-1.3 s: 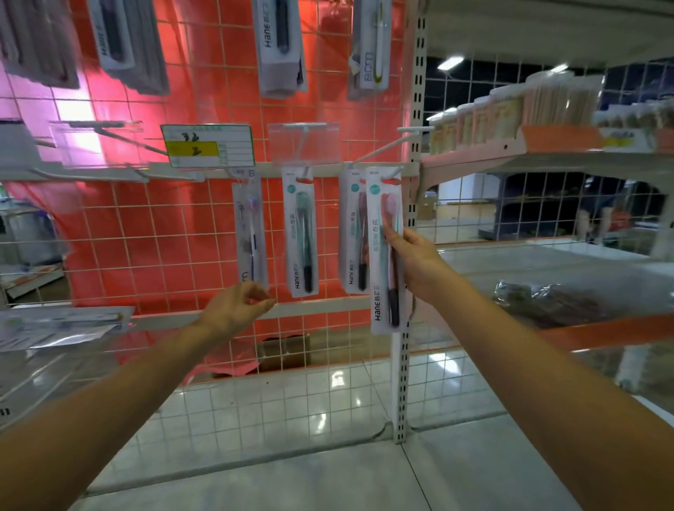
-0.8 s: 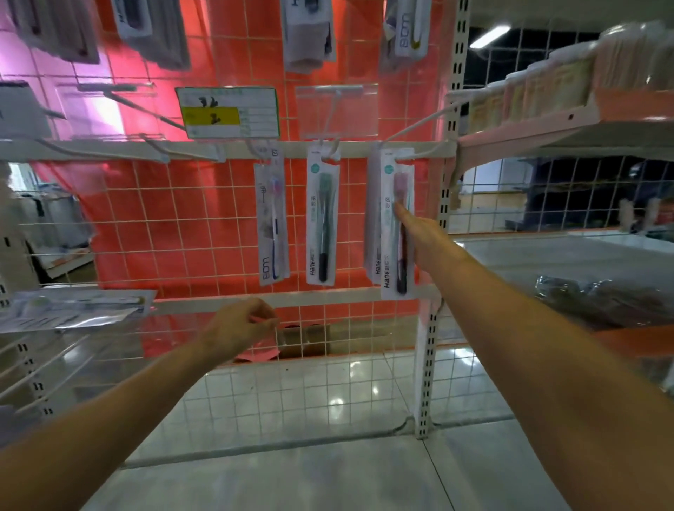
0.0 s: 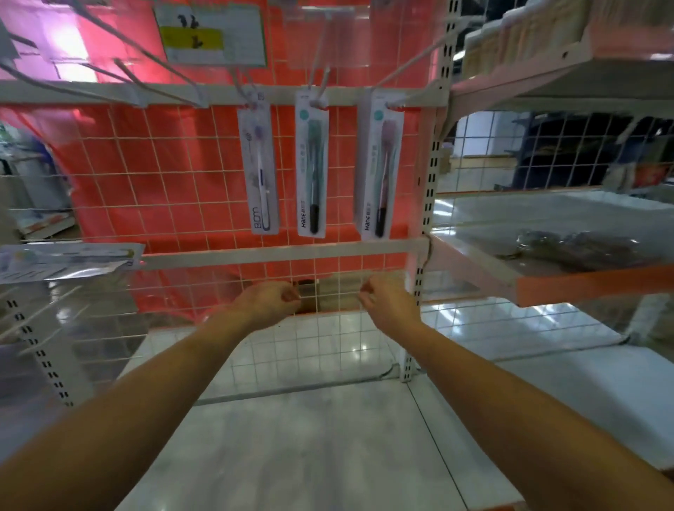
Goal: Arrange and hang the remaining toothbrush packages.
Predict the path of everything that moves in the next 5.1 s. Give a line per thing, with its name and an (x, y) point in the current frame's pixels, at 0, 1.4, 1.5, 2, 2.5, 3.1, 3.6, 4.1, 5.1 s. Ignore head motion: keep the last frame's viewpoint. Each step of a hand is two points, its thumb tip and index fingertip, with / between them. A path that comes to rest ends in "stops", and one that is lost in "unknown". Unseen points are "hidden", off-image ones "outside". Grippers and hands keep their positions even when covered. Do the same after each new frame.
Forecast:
BDM yellow toothbrush package: hidden hidden hidden hidden outside (41, 238) (52, 250) (23, 217) outside
BDM yellow toothbrush package: hidden hidden hidden hidden outside (26, 269) (34, 281) outside outside
left hand: (302, 300)/(301, 302) outside outside outside outside (20, 269)/(23, 297) (19, 285)/(32, 302) outside outside
right hand: (363, 289)/(362, 296) outside outside outside outside (65, 251)/(76, 232) (81, 260)/(85, 242) (40, 231)/(56, 231) outside

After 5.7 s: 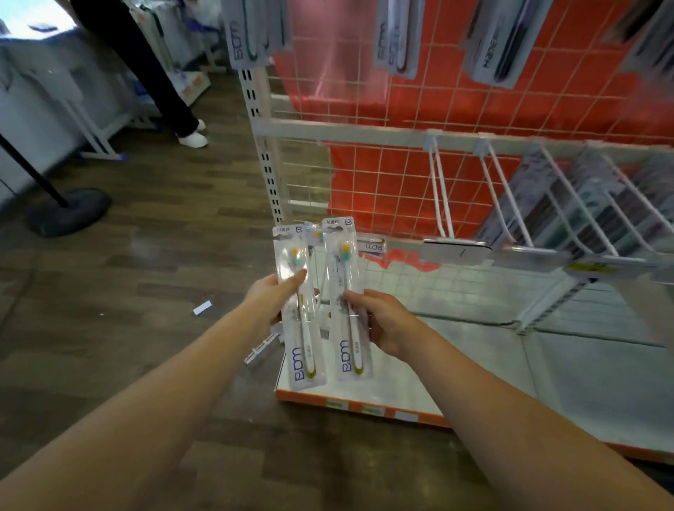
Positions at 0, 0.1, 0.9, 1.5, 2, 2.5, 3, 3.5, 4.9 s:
BDM yellow toothbrush package: (347, 298) (342, 300) (376, 292) (608, 344) outside outside outside outside outside
BDM yellow toothbrush package: (299, 307) (294, 309) (272, 266) (462, 301) outside outside outside outside outside
left hand: (308, 273)/(306, 281) (305, 275)/(304, 283) (296, 233)/(307, 243) (508, 283)/(511, 285) outside outside outside outside outside
right hand: (343, 294)/(341, 299) (336, 296)/(332, 297) (360, 284)/(359, 262) (591, 315)/(568, 306) outside outside outside outside outside

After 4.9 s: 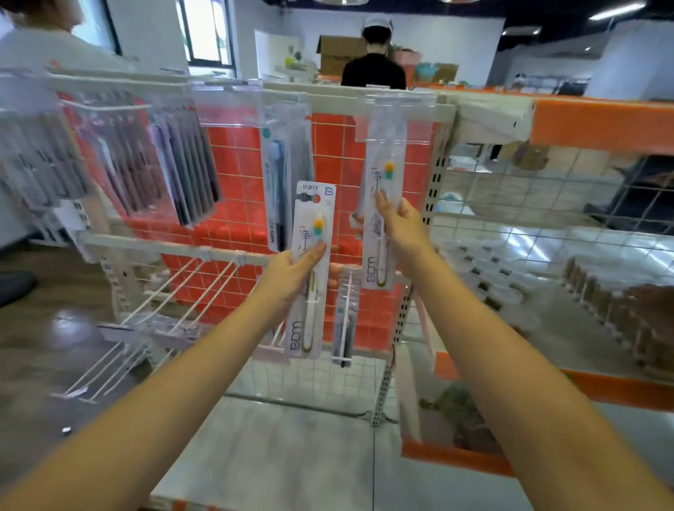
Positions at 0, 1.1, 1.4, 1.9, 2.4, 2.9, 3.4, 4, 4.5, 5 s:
BDM yellow toothbrush package: (382, 208) (383, 183) hidden hidden hidden hidden hidden hidden hidden hidden
BDM yellow toothbrush package: (310, 270) (355, 248) (361, 242) (380, 236) (377, 212) (376, 194) (378, 191) (378, 191) hidden hidden
left hand: (335, 235)/(334, 253) (369, 223)/(379, 231) (378, 216)/(385, 227) (389, 224)/(398, 224) (391, 184)/(396, 206) (390, 167)/(391, 188) (322, 257)/(309, 262) (145, 291)/(147, 287) (40, 298)/(44, 301) (42, 325)/(48, 332)
right hand: (369, 188)/(365, 203) (377, 195)/(376, 208) (401, 221)/(399, 231) (391, 252)/(393, 265) (386, 261)/(388, 274) (382, 277)/(384, 289) (353, 281)/(359, 291) (191, 281)/(202, 284) (71, 283)/(85, 281) (64, 296)/(88, 294)

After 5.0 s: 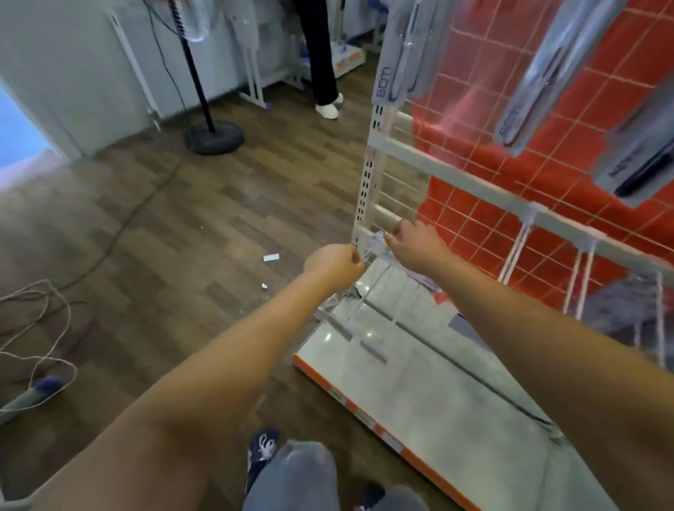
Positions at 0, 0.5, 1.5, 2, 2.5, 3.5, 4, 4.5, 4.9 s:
BDM yellow toothbrush package: hidden (391, 250) (403, 263) (403, 258) (392, 260) (382, 325) (382, 295) (387, 304) (374, 314)
BDM yellow toothbrush package: hidden hidden (402, 251) (392, 233) (388, 261) (342, 276) (323, 247) (317, 251) (321, 260)
left hand: (360, 259)/(356, 264) (356, 263)/(354, 263) (395, 263)/(390, 263) (401, 255)/(401, 250) (386, 251)/(386, 252) (350, 251)/(353, 255) (340, 217)/(343, 227) (333, 221)/(336, 226) (331, 228)/(341, 231)
right hand: (384, 231)/(395, 230) (366, 253)/(377, 252) (410, 270)/(412, 251) (409, 273)/(413, 256) (386, 267)/(399, 263) (386, 280)/(383, 296) (347, 255)/(410, 269) (389, 272)/(392, 277) (373, 286)/(380, 284)

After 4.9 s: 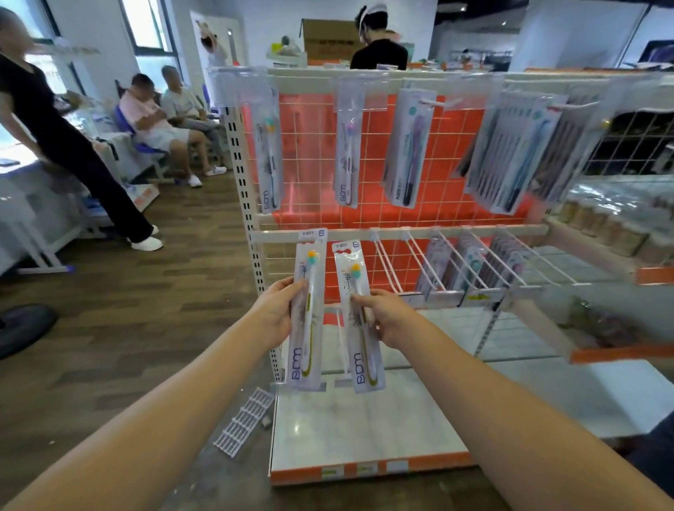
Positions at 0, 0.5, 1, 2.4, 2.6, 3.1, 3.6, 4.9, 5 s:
BDM yellow toothbrush package: (358, 316) (388, 322) (460, 309) (601, 213) (624, 187) (642, 170) (595, 160) hidden hidden
BDM yellow toothbrush package: (306, 310) (356, 323) (410, 305) (550, 226) (559, 217) (568, 219) (560, 217) (631, 163) (624, 165)
left hand: (308, 282)/(311, 282) (360, 293)/(367, 298) (425, 286)/(422, 288) (565, 216)/(563, 215) (573, 208)/(573, 206) (587, 208)/(585, 204) (577, 207)/(576, 203) (659, 158)/(650, 151) (651, 157)/(644, 152)
right hand: (350, 299)/(350, 298) (380, 304)/(381, 302) (461, 281)/(453, 284) (599, 205)/(591, 200) (619, 186)/(614, 177) (639, 155)/(637, 149) (591, 148)/(586, 150) (624, 180)/(620, 177) (625, 180)/(619, 178)

